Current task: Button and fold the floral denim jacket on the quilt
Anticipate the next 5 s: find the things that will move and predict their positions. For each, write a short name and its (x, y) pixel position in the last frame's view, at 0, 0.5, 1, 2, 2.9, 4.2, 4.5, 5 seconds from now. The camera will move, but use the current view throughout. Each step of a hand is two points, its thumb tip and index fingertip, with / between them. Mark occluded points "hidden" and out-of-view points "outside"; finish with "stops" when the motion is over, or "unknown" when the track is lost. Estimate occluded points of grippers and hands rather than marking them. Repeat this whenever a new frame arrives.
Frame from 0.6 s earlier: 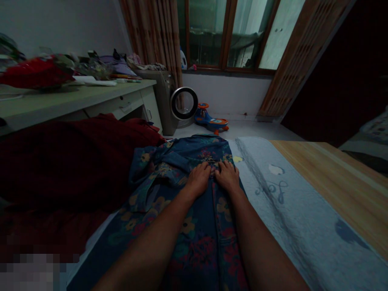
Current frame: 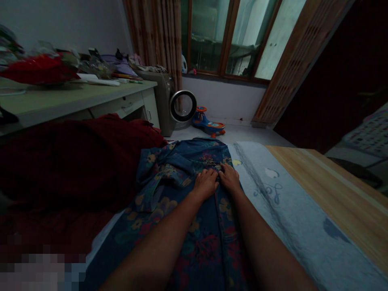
blue floral denim jacket: (181, 209) (181, 209) (181, 207) (178, 199) stops
left hand: (218, 183)/(217, 176) (217, 184)/(217, 176) (217, 184)/(217, 177) (217, 183)/(212, 176) (219, 183)/(220, 175) (224, 188)/(223, 177) (224, 188)/(223, 178) (213, 180)/(218, 178)
right hand: (220, 171)/(221, 164) (221, 172)/(224, 167) (227, 171)/(226, 171) (207, 150)/(204, 149) (211, 155)/(212, 150) (219, 155)/(221, 150) (218, 152)/(220, 149) (220, 164)/(220, 159)

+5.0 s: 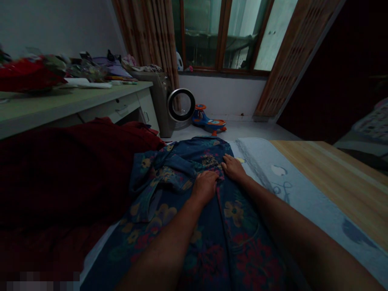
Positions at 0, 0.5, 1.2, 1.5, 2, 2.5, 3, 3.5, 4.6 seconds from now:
blue floral denim jacket: (179, 207) (184, 213) (181, 213) (180, 213) (181, 213) (181, 220) (184, 228) (188, 230) (185, 238)
left hand: (215, 182)/(221, 179) (214, 178)/(217, 178) (212, 170)/(215, 169) (214, 177)/(216, 166) (211, 172)/(216, 168) (217, 181)/(221, 180) (219, 182)/(222, 180) (244, 248)/(245, 227) (249, 288)/(253, 260)
right hand: (222, 163)/(222, 158) (219, 187)/(221, 184) (219, 193)/(213, 183) (224, 190)/(217, 185) (219, 195)/(214, 188) (218, 196)/(217, 193) (234, 219)/(226, 209) (252, 228)/(245, 206) outside/(268, 268)

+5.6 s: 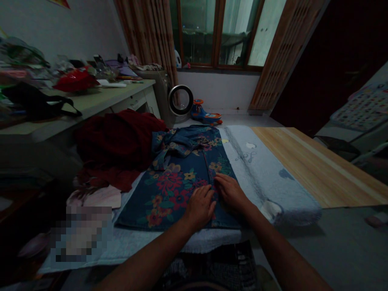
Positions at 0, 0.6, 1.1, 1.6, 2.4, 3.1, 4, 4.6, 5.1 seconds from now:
left hand: (214, 202)/(216, 192) (213, 180)/(215, 176) (212, 176)/(214, 172) (210, 175)/(213, 172) (196, 161)/(197, 155) (182, 150)/(183, 147) (193, 150)/(192, 148) (187, 149)/(181, 147) (189, 149)/(184, 144)
right hand: (220, 186)/(214, 181) (215, 174)/(214, 166) (216, 156)/(216, 153) (214, 154)/(216, 150) (214, 154)/(215, 151) (215, 151)/(217, 149) (207, 151)/(207, 151) (203, 152)/(203, 151) (201, 153)/(201, 153)

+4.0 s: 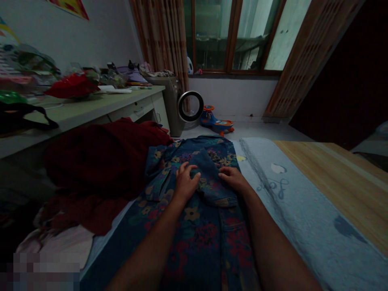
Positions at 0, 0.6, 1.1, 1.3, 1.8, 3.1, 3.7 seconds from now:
blue floral denim jacket: (188, 204) (186, 206) (185, 209) (184, 211) (184, 211) (185, 215) (187, 213)
left hand: (199, 175)/(198, 170) (192, 172)/(184, 166) (194, 172)/(189, 164) (193, 171)/(189, 164) (197, 173)/(195, 165) (205, 179)/(202, 168) (200, 176)/(201, 171)
right hand: (218, 175)/(217, 174) (213, 178)/(213, 174) (210, 179)/(210, 177) (218, 175)/(219, 179) (234, 202)/(235, 193) (253, 246)/(244, 209) (248, 229)/(246, 220)

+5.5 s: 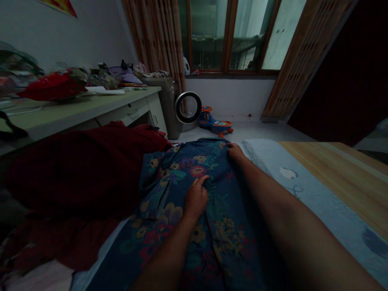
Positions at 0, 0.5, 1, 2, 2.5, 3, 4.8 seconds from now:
left hand: (203, 189)/(209, 177) (207, 183)/(207, 175) (198, 185)/(203, 174) (211, 181)/(213, 179) (212, 176)/(215, 174) (212, 175)/(216, 172) (206, 175)/(208, 168)
right hand: (228, 150)/(224, 146) (228, 152)/(229, 146) (231, 152)/(229, 151) (232, 152)/(228, 152) (232, 155)/(227, 149) (232, 151)/(231, 149) (236, 153)/(232, 144)

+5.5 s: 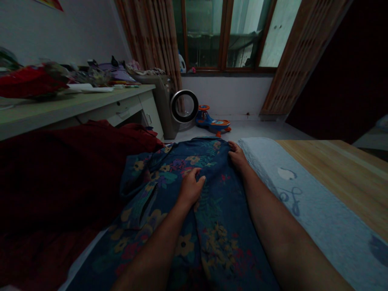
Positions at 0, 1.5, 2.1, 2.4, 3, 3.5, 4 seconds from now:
left hand: (204, 176)/(203, 170) (203, 182)/(202, 173) (203, 180)/(205, 174) (203, 181)/(205, 175) (203, 182)/(205, 175) (201, 183)/(202, 176) (223, 197)/(223, 182)

